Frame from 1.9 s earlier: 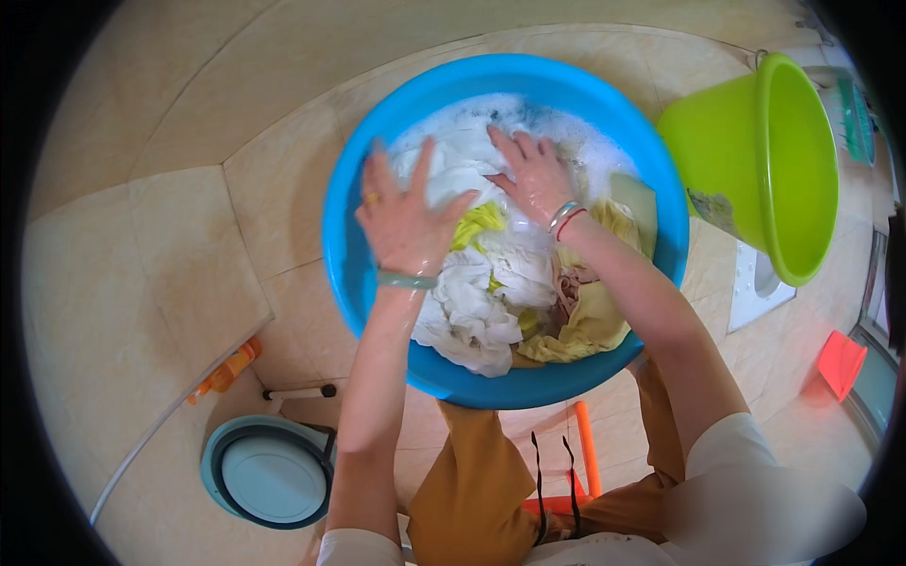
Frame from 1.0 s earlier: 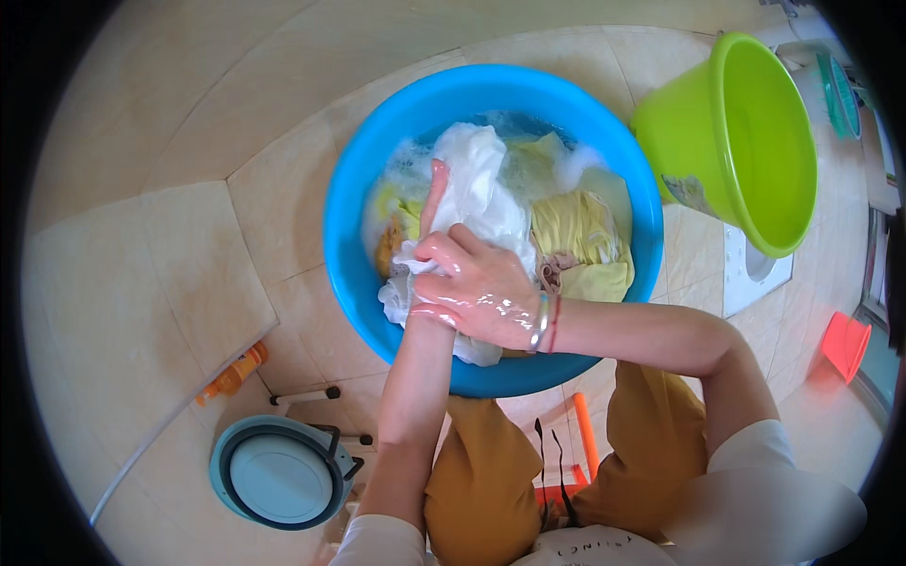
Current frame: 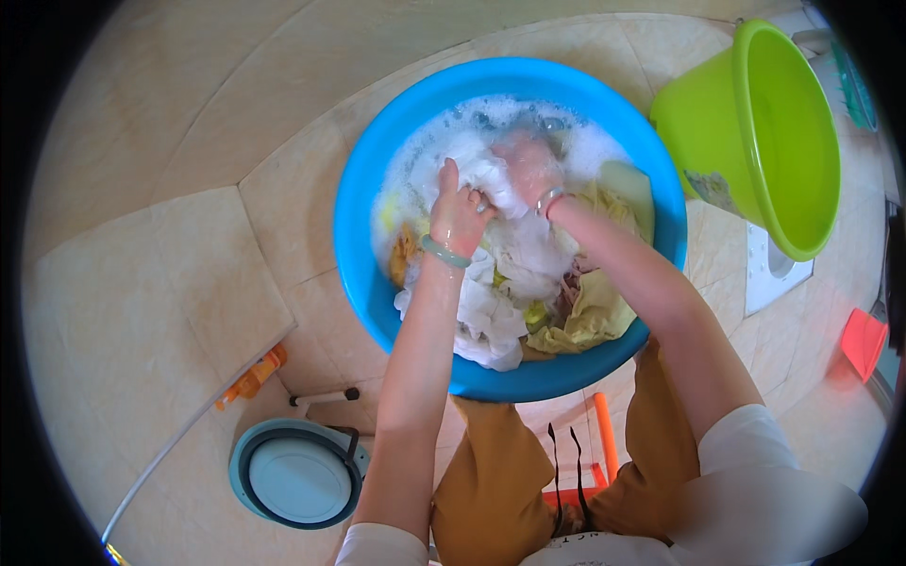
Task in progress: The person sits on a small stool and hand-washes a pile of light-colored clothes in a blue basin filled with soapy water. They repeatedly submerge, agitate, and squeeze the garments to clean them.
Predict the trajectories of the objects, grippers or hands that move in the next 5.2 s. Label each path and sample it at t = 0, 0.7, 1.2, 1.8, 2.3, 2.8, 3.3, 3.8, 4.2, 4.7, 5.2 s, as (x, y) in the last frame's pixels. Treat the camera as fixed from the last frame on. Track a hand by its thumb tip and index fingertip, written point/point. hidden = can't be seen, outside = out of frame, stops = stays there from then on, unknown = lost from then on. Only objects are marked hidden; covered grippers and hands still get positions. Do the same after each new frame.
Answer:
white garment: (481, 173) (486, 166) (501, 182) (477, 186) (480, 180) (470, 158) (488, 183) (488, 225) (514, 181) (520, 178) (501, 203)
left hand: (453, 162)/(481, 165) (438, 168)/(461, 165) (441, 164)/(464, 156) (440, 163)/(484, 155) (438, 165)/(462, 151) (446, 163)/(475, 158) (429, 179)/(473, 167) (414, 197)/(463, 176) (450, 179)/(444, 178) (454, 197)/(451, 166) (420, 186)/(434, 179)
right hand: (506, 163)/(505, 151) (420, 226)/(433, 228) (516, 174)/(518, 157) (406, 309)/(421, 296) (499, 147)/(504, 145) (487, 185)/(488, 174) (403, 286)/(415, 273) (510, 185)/(507, 152) (556, 151)/(551, 139) (554, 134)/(542, 130) (556, 156)/(543, 154)

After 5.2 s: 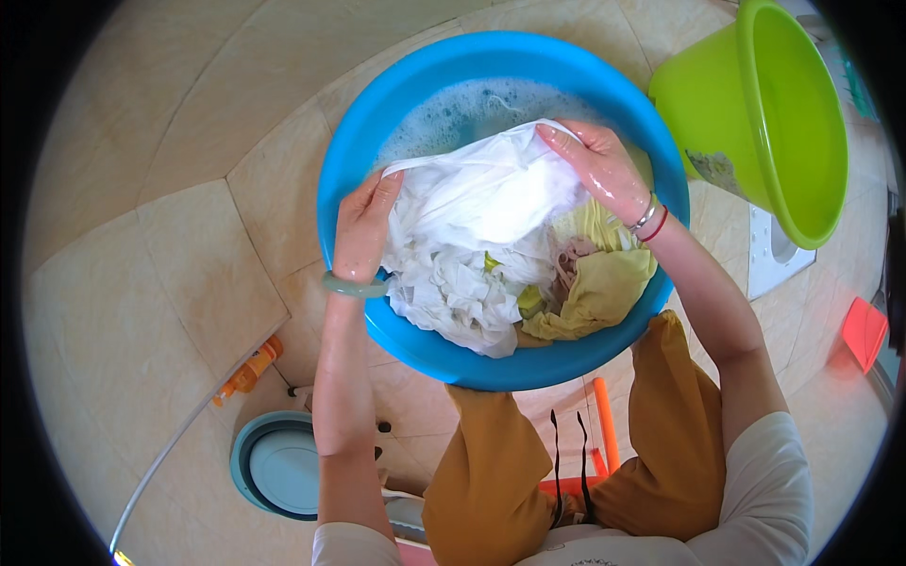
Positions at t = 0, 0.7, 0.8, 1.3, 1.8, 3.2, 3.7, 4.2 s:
white garment: (484, 187) (508, 176) (518, 172) (463, 165) (457, 188) (492, 177) (488, 204) (480, 204)
left hand: (398, 173)/(414, 164) (431, 171)/(434, 140) (468, 178)/(457, 140) (417, 144)/(434, 147) (369, 155)/(394, 164) (409, 161)/(440, 155) (462, 171)/(475, 160) (412, 170)/(425, 179)
right hand: (541, 135)/(528, 133) (546, 103)/(523, 124) (540, 104)/(518, 125) (482, 163)/(491, 152) (503, 165)/(499, 146) (427, 229)/(434, 221) (445, 162)/(462, 167) (514, 129)/(495, 129)

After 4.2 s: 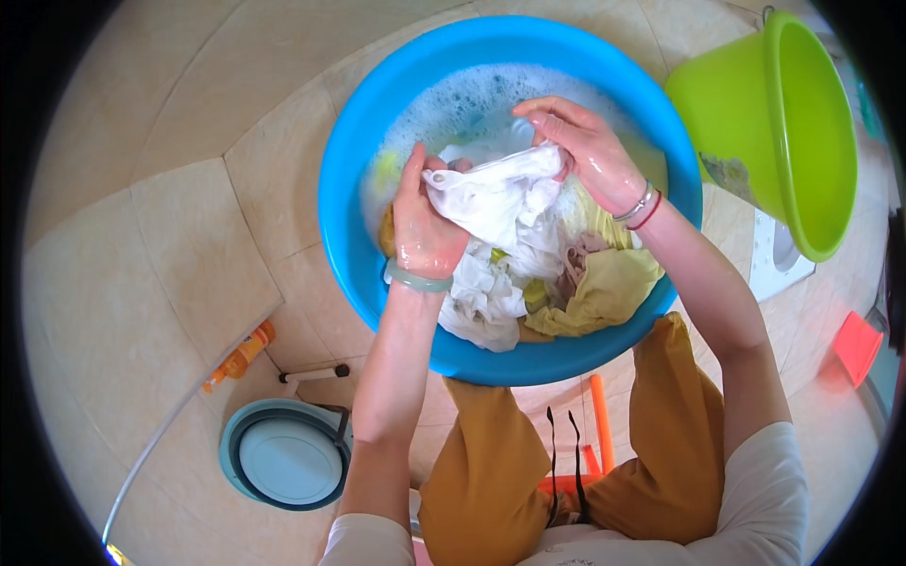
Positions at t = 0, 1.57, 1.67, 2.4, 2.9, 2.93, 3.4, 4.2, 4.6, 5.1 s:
white garment: (495, 191) (538, 162) (508, 195) (489, 162) (494, 174) (525, 145) (545, 151) (502, 185) (502, 187) (496, 174)
left hand: (425, 151)/(438, 162) (448, 166)/(468, 164) (451, 142)/(481, 152) (445, 112)/(444, 100) (428, 112)/(452, 122) (426, 113)/(454, 123) (471, 148)/(482, 133) (472, 150)/(489, 141) (480, 157)/(491, 141) (417, 141)/(468, 141)
right hand: (536, 116)/(515, 114) (430, 195)/(425, 181) (489, 133)/(488, 116) (487, 94)/(487, 86) (463, 152)/(463, 141) (456, 175)/(457, 166) (454, 154)/(466, 158) (470, 149)/(476, 148) (472, 140)/(481, 135) (523, 99)/(498, 114)

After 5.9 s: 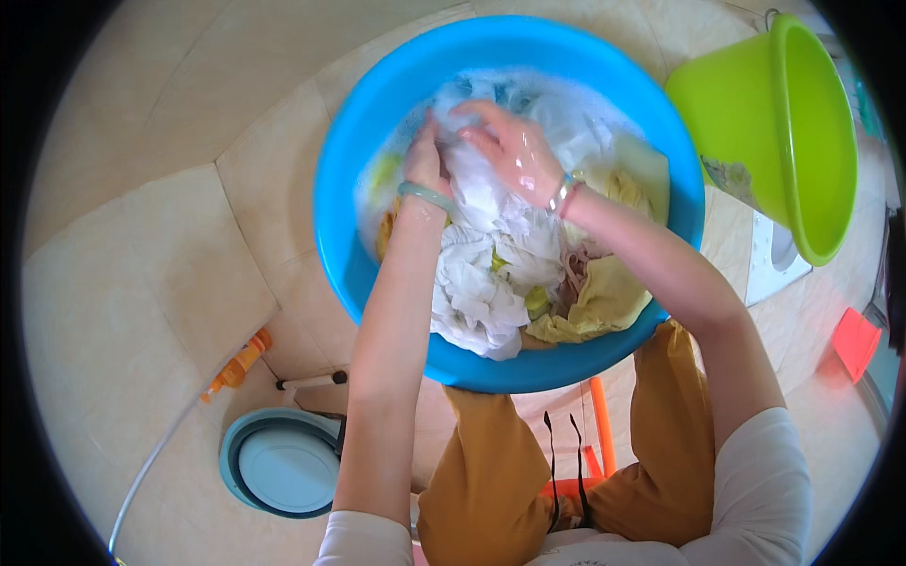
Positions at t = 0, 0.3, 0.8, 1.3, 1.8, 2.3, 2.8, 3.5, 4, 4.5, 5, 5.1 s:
white garment: (484, 170) (543, 158) (510, 183) (502, 182) (491, 178) (495, 158) (505, 176) (516, 158) (526, 150) (499, 155) (506, 177) (505, 180)
left hand: (432, 112)/(445, 115) (457, 142)/(477, 134) (480, 146)/(497, 141) (474, 151)/(490, 143) (416, 141)/(460, 133) (442, 108)/(441, 123) (461, 134)/(481, 128) (439, 152)/(463, 148) (442, 161)/(464, 150) (427, 112)/(446, 119) (463, 134)/(485, 121) (466, 135)/(486, 123)
right hand: (467, 136)/(462, 131) (451, 149)/(457, 151) (475, 118)/(486, 130) (462, 130)/(478, 141) (507, 104)/(493, 124) (500, 104)/(498, 101) (462, 134)/(466, 133) (432, 203)/(440, 202) (432, 180)/(436, 173) (495, 114)/(494, 106) (457, 125)/(470, 128) (457, 117)/(471, 119)

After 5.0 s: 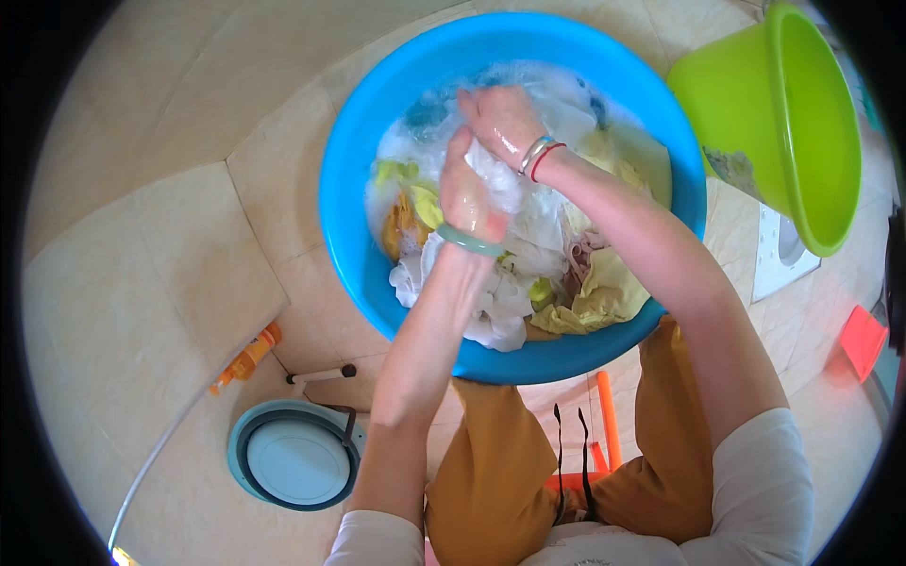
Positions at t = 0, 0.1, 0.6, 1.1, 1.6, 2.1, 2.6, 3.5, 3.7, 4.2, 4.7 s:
white garment: (498, 173) (497, 176) (529, 130) (504, 144) (486, 151) (482, 161) (495, 169) (479, 147) (491, 158) (498, 172) (501, 177)
left hand: (455, 133)/(476, 119) (458, 134)/(477, 121) (453, 145)/(473, 135) (443, 157)/(464, 142) (390, 129)/(435, 120) (432, 103)/(449, 108) (459, 140)/(473, 130) (420, 104)/(445, 106) (419, 117)/(436, 130) (451, 130)/(476, 121) (473, 139)/(493, 128)
right hand: (448, 124)/(461, 127) (448, 117)/(462, 118) (444, 156)/(454, 155) (425, 185)/(439, 187) (514, 76)/(500, 87) (461, 127)/(457, 118) (446, 129)/(459, 137) (483, 77)/(485, 81) (483, 117)/(475, 108) (445, 133)/(453, 137) (469, 111)/(477, 118)

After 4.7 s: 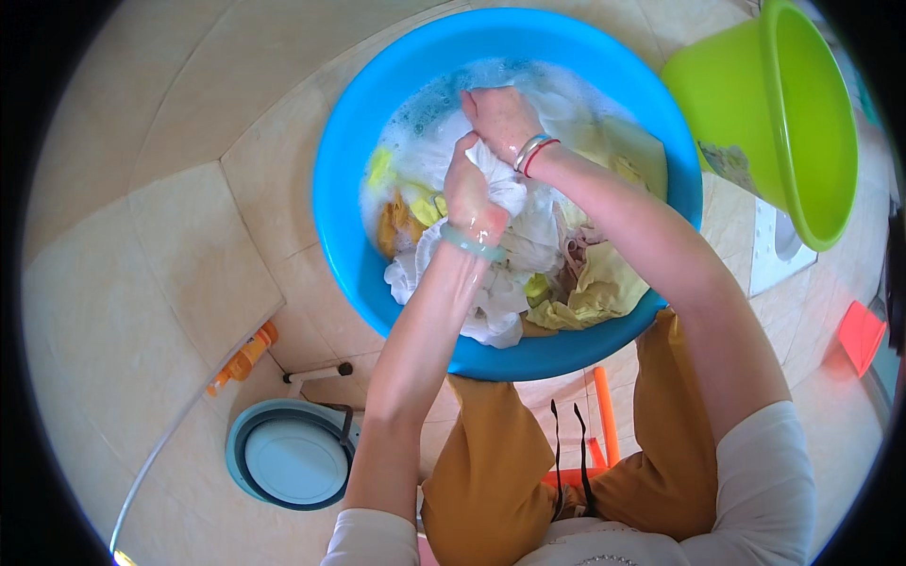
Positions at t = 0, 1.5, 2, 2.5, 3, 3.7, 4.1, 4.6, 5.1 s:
white garment: (498, 173) (491, 175) (497, 165) (482, 172) (509, 148) (436, 166) (437, 161) (510, 217) (542, 208)
left hand: (471, 134)/(491, 124) (453, 130)/(471, 114) (463, 142)/(484, 131) (375, 141)/(434, 129) (422, 143)/(404, 111) (326, 157)/(392, 108) (279, 164)/(306, 112) (519, 308)/(563, 248) (511, 291)/(501, 236)
right hand: (466, 107)/(474, 114) (446, 111)/(464, 121) (447, 134)/(464, 143) (534, 136)/(523, 122) (589, 136)/(576, 123) (538, 144)/(538, 118) (613, 169)/(617, 156) (519, 146)/(525, 152) (643, 107)/(612, 113)

